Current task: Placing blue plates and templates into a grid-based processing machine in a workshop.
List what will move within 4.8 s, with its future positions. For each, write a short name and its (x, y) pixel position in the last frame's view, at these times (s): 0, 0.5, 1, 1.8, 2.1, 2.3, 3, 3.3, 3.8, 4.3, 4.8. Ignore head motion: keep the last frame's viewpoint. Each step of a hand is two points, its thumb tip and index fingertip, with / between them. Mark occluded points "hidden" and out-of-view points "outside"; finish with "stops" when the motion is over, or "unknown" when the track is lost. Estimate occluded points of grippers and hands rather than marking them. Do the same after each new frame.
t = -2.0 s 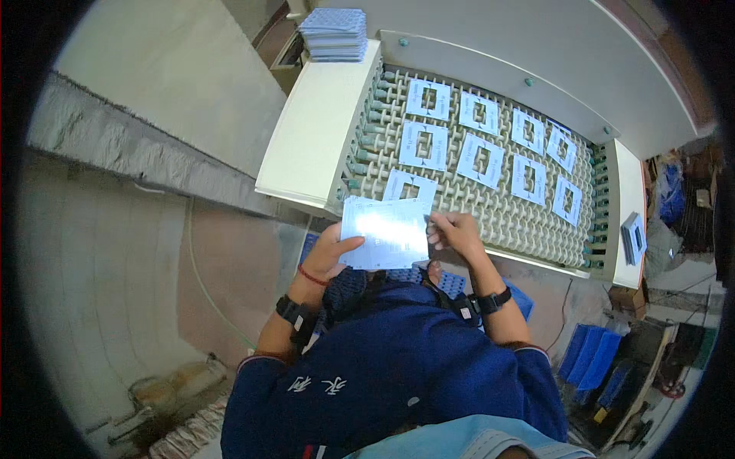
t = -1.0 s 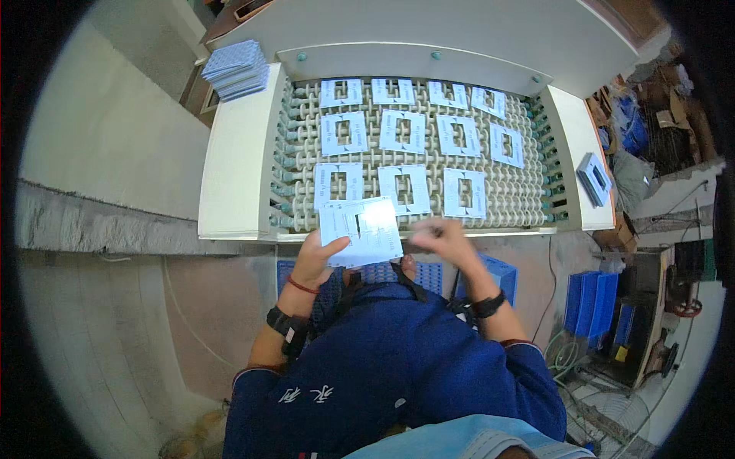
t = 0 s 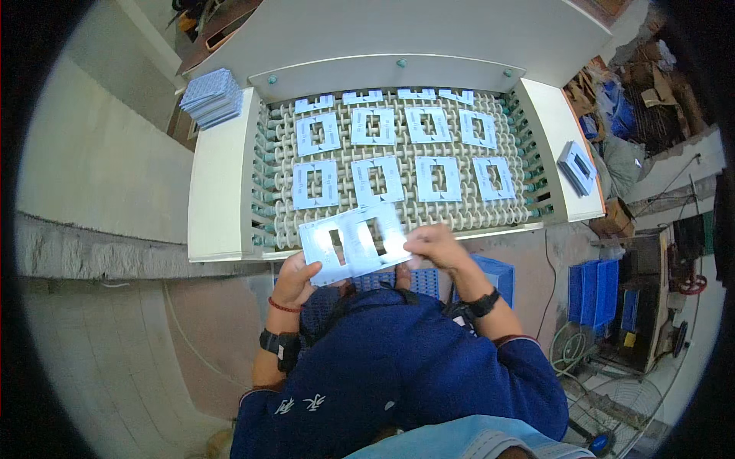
stack of blue plates: (336, 248) (317, 258) (310, 260) (312, 254) (325, 253) (335, 248) (350, 246) (327, 240) hidden hidden hidden
blue plate with cutout: (376, 236) (376, 214) (301, 204) stops
blue plate with cutout: hidden hidden hidden (421, 203) (434, 144) stops
blue plate with cutout: hidden hidden hidden hidden (486, 195) (482, 174) stops
blue plate with cutout: hidden hidden hidden hidden hidden hidden hidden (351, 237) (359, 228) (391, 199) (391, 199)
left hand: (319, 266)/(331, 250) (301, 275)/(311, 261) (295, 277)/(299, 262) (301, 260)/(310, 255) (309, 269)/(325, 257) (319, 263)/(331, 253) (335, 261)/(345, 254) (322, 253)/(328, 245) (339, 271)/(339, 236) (322, 269)/(317, 232) (336, 272)/(321, 231)
right hand: (407, 248)/(405, 248) (415, 230)/(413, 233) (346, 230)/(349, 240) (461, 205)/(466, 212) (517, 198)/(522, 200) (481, 208)/(484, 206) (382, 252)/(384, 254) (393, 241)/(397, 244) (384, 252)/(380, 229) (502, 197)/(524, 159) (576, 191)/(584, 158)

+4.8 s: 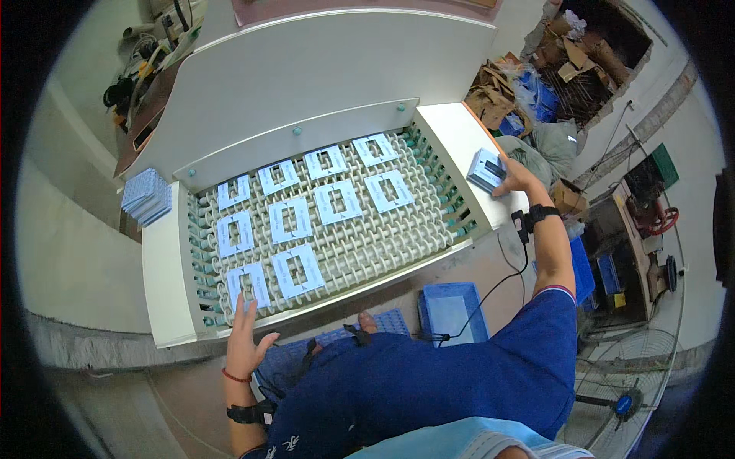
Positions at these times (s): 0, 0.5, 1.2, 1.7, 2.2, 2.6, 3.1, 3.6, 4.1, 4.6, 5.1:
stack of blue plates: (488, 171) (418, 202) (293, 307) (281, 313) (282, 313) (256, 346) (257, 334) (277, 317) (299, 296) (288, 294) (244, 321)
blue plate with cutout: hidden hidden hidden (373, 215) (347, 212) stops
blue plate with cutout: hidden hidden hidden hidden hidden (255, 291) (225, 279) stops
blue plate with cutout: hidden hidden hidden hidden hidden hidden (289, 270) (277, 250) stops
blue plate with cutout: hidden hidden hidden hidden hidden hidden hidden (327, 252) (333, 219) stops
blue plate with cutout: hidden hidden hidden hidden hidden hidden hidden hidden (403, 213) (344, 274) (301, 287)
left hand: (278, 339)/(256, 305) (285, 330)/(271, 298) (281, 316)/(280, 301) (270, 330)/(269, 311) (274, 325)/(273, 308) (247, 363)/(249, 341) (246, 345)/(251, 332) (270, 324)/(275, 313) (291, 301)/(295, 294) (289, 298)/(289, 294) (236, 330)/(241, 315)
right hand: (499, 198)/(500, 162) (422, 240)/(425, 194) (328, 292)/(331, 295) (400, 210)/(404, 211) (313, 309)/(319, 309) (301, 275)/(312, 282) (314, 271)/(327, 273) (357, 252)/(362, 258) (430, 209)/(439, 211) (376, 250)/(375, 251) (337, 259)/(334, 258)

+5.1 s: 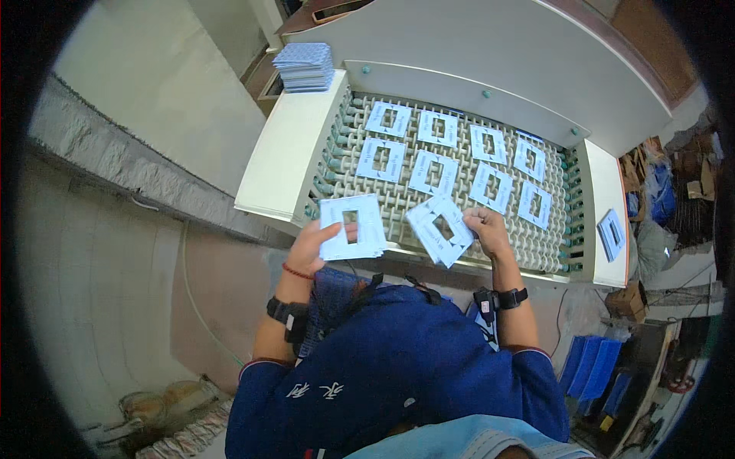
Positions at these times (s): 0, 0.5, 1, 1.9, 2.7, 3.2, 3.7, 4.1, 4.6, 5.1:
stack of blue plates: (351, 227) (339, 239) (388, 234) (406, 235) (388, 234) (458, 232) (536, 242) (525, 241) (428, 239) (398, 250)
blue plate with cutout: (441, 228) (389, 210) (430, 181) stops
left hand: (341, 231)/(350, 220) (321, 249)/(332, 238) (370, 236)/(377, 227) (394, 238)/(398, 230) (370, 233)/(379, 229) (372, 227)/(358, 196) (414, 267)/(428, 231) (442, 251)/(443, 215) (414, 246)/(419, 241) (382, 255)/(392, 255)
right hand: (467, 223)/(464, 221) (419, 214)/(425, 208) (425, 243)/(425, 246) (434, 255)/(435, 259) (420, 247)/(420, 253) (477, 246)/(479, 255) (550, 256)/(551, 264) (538, 263)/(536, 268) (454, 260)/(453, 262) (427, 266)/(428, 272)

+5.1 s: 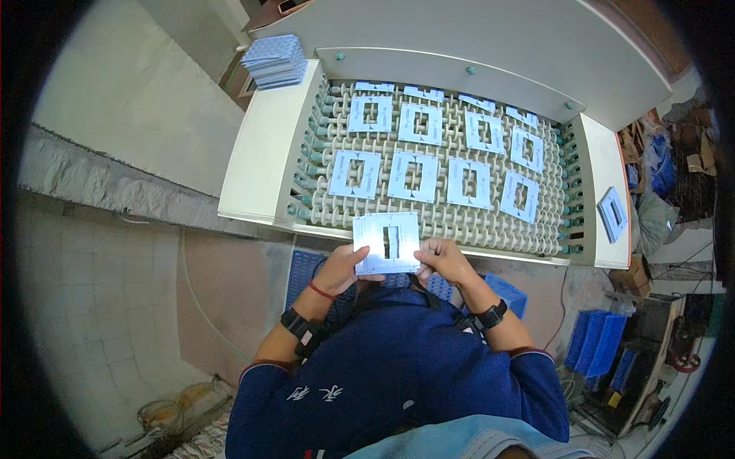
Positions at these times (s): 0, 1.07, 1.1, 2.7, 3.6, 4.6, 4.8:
stack of blue plates: (613, 215) (613, 209) (619, 213) (380, 225) (379, 237) (321, 250) (328, 248)
blue plate with cutout: hidden hidden hidden hidden hidden (404, 200) (450, 202)
left hand: (369, 249)/(381, 248) (338, 221)/(331, 198) (340, 219)/(332, 197) (368, 231)/(376, 212) (362, 244)/(369, 227) (308, 262)/(320, 249) (312, 258)/(325, 246)
right hand: (417, 257)/(419, 262) (598, 231)/(623, 214) (607, 232)/(633, 211) (409, 234)/(414, 222) (428, 239)/(430, 237) (431, 212)/(440, 223) (476, 210)/(482, 221)

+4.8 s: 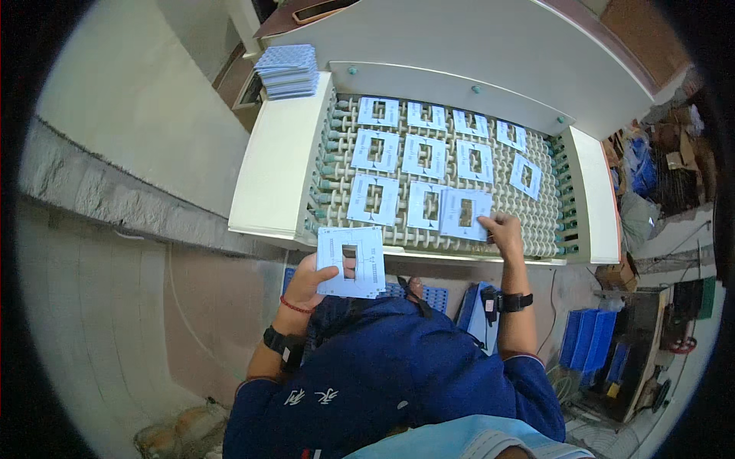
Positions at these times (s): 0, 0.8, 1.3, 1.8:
stack of blue plates: (350, 262) (387, 247) stops
blue plate with cutout: (465, 213) (483, 196) stops
left hand: (337, 272)/(346, 259) (375, 264)/(380, 246) (373, 258)/(382, 247) (374, 257)/(377, 244)
right hand: (483, 220)/(488, 230) (437, 257)/(433, 253) (415, 257)/(421, 265) (419, 254)/(418, 257)

